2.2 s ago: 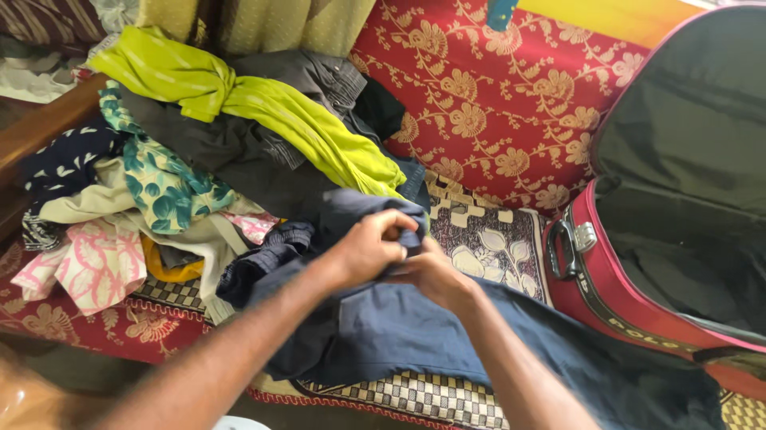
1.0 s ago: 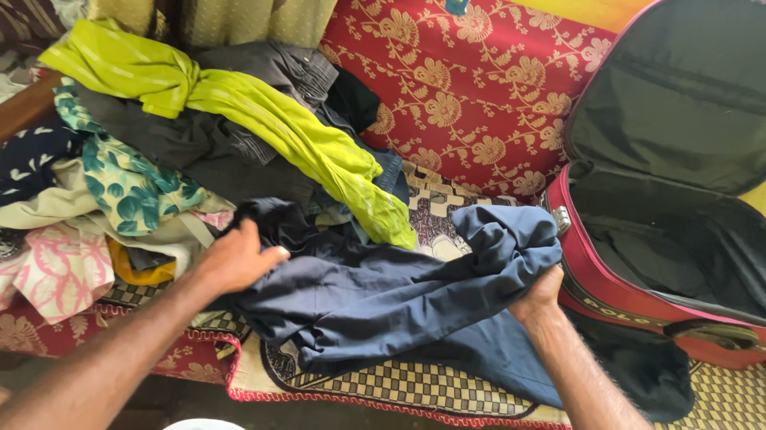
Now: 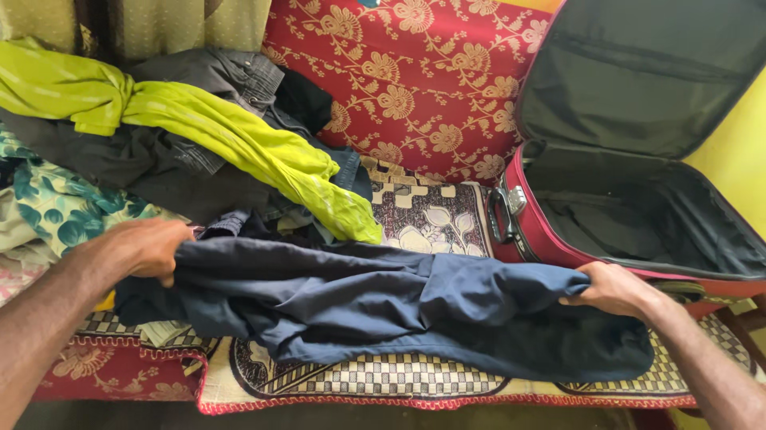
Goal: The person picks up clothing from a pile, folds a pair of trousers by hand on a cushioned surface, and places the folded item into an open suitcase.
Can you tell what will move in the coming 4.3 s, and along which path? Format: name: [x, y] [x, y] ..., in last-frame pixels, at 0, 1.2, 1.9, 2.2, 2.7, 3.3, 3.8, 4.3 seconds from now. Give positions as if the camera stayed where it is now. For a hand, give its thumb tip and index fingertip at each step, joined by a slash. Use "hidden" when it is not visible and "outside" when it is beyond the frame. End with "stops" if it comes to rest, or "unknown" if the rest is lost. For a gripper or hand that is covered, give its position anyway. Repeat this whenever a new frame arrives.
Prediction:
left hand: [172, 279]/[192, 243] [295, 250]/[296, 240] [255, 322]/[281, 293] [272, 268]/[247, 240] [238, 337]/[224, 283] [235, 197]/[216, 177] [200, 229]/[180, 202] [276, 261]/[288, 244]
right hand: [564, 302]/[567, 287] [512, 283]/[514, 257] [463, 275]/[452, 259] [355, 336]/[349, 285] [366, 292]/[372, 285] [402, 265]/[413, 264] [304, 349]/[301, 324] [339, 285]/[342, 279]

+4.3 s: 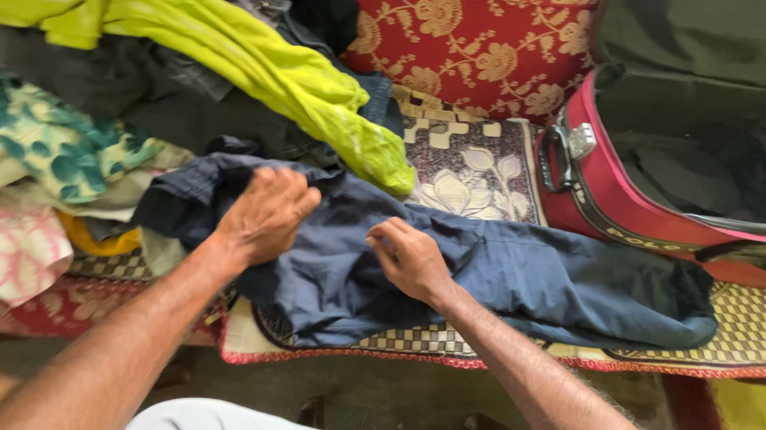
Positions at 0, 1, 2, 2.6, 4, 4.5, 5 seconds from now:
navy blue trousers: [419, 272] [389, 261] [412, 260] [401, 259] [428, 278] [416, 286] [427, 276]
left hand: [295, 216]/[308, 197] [500, 306]/[498, 262] [530, 312]/[524, 260] [530, 310]/[525, 258] [288, 227]/[305, 193] [240, 250]/[245, 228] [193, 221]/[215, 186]
right hand: [365, 246]/[369, 240] [659, 313]/[703, 297] [664, 313]/[697, 307] [697, 301]/[739, 306] [487, 263]/[481, 234] [419, 254]/[423, 243] [309, 357]/[302, 344]

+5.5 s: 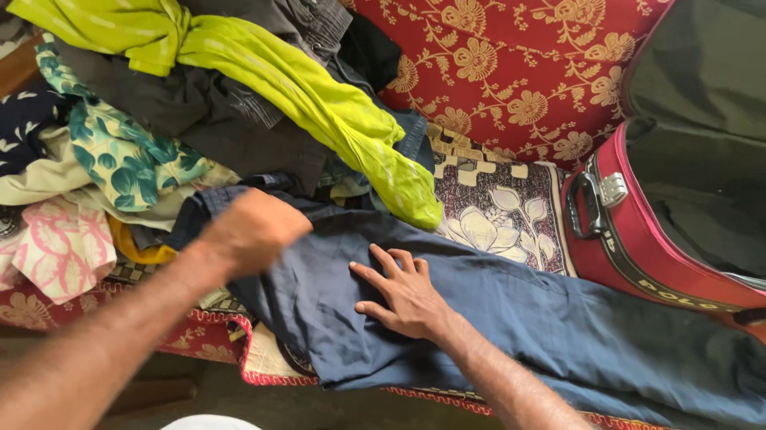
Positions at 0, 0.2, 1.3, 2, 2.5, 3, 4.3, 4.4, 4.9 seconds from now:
navy blue trousers: [461, 311] [465, 313] [466, 208] [452, 296] [466, 305] [477, 307] stops
left hand: [285, 235]/[289, 232] [299, 251]/[340, 204] [282, 136]/[286, 127] [234, 270]/[271, 253] [281, 301]/[277, 270] [282, 295]/[290, 242] [253, 301]/[272, 262] [226, 304]/[254, 269] [346, 247]/[342, 219]
right hand: [359, 304]/[354, 261] [392, 278]/[393, 242] [754, 330]/[744, 302] [757, 393]/[748, 383] [626, 361]/[614, 346] [382, 305]/[396, 261] [340, 329]/[352, 324] [343, 332]/[354, 326] [371, 253]/[366, 243]

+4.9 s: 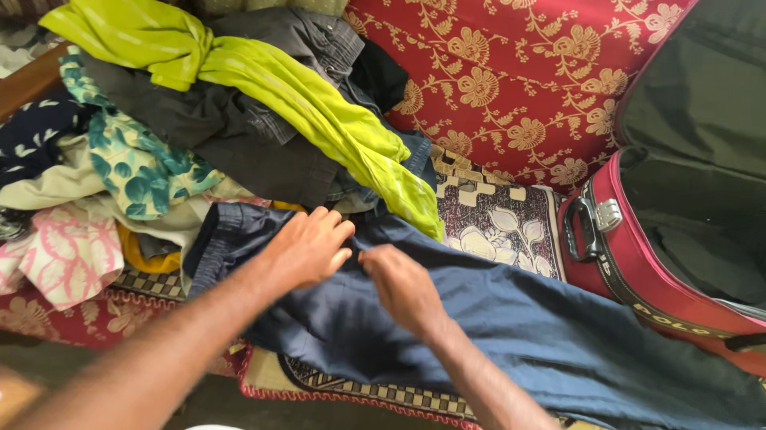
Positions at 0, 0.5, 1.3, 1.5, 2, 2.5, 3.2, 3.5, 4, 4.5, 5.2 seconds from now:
navy blue trousers: [467, 320] [431, 312] [439, 307] [445, 317] [440, 312] [445, 316] [425, 321] [428, 324] [462, 321] [435, 308] [451, 314]
left hand: [345, 260]/[342, 233] [311, 287]/[302, 228] [359, 255]/[348, 240] [460, 296]/[456, 251] [419, 296]/[425, 251] [267, 281]/[287, 240] [483, 327]/[484, 282] [510, 350]/[513, 300] [636, 331]/[610, 334] [561, 332]/[550, 319] outside/[649, 379]
right hand: [371, 266]/[366, 256] [390, 213]/[388, 208] [471, 300]/[491, 266] [457, 314]/[473, 275] [418, 296]/[429, 262] [365, 288]/[393, 248] [532, 357]/[547, 314] [704, 424]/[698, 412] [717, 404]/[719, 402] [698, 419]/[711, 406] outside

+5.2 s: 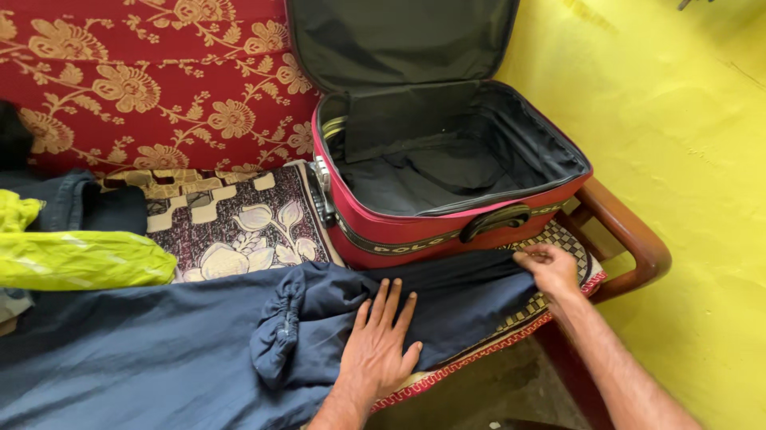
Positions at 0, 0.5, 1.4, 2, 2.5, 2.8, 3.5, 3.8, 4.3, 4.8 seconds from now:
navy blue trousers: [203, 352] [186, 352] [145, 387] [209, 360] [207, 366] [202, 360] [213, 336] [213, 337] [180, 369] [186, 368]
left hand: [419, 346]/[407, 294] [407, 333]/[397, 289] [362, 249]/[382, 256] [389, 348]/[378, 293] [399, 363]/[396, 350] [377, 328]/[370, 286] [387, 332]/[364, 277] [389, 334]/[367, 279] [319, 320]/[306, 276] [197, 340]/[184, 298]
right hand: [512, 256]/[516, 249] [456, 294]/[472, 259] [358, 256]/[354, 241] [501, 268]/[507, 261] [520, 257]/[522, 263] [417, 297]/[409, 276] [478, 196]/[511, 211] [478, 194]/[510, 208] [352, 312]/[366, 267] [230, 338]/[249, 285]

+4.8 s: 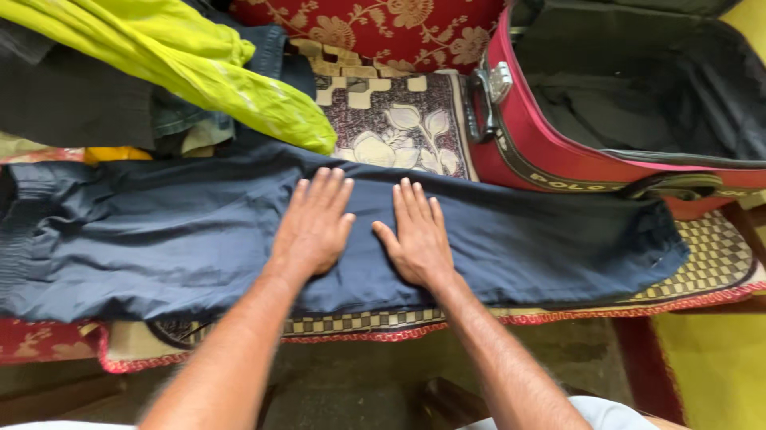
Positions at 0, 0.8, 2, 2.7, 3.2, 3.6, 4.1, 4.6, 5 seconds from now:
navy blue trousers: [335, 239] [336, 237] [339, 241] [340, 253] [350, 250] [370, 256] [369, 254] [333, 246] [329, 249]
left hand: [349, 219]/[346, 180] [148, 276]/[142, 194] [231, 207]/[195, 170] [501, 274]/[495, 224] [589, 293]/[597, 240] [589, 285]/[593, 236] [603, 219]/[606, 226] [504, 240]/[486, 233] [526, 259]/[527, 223]
right hand: [375, 227]/[398, 187] [294, 215]/[320, 173] [304, 236]/[327, 186] [615, 280]/[633, 268] [633, 262]/[660, 269] [648, 257]/[633, 256] [633, 259]/[651, 238] [549, 247]/[549, 220] [528, 272]/[536, 232]

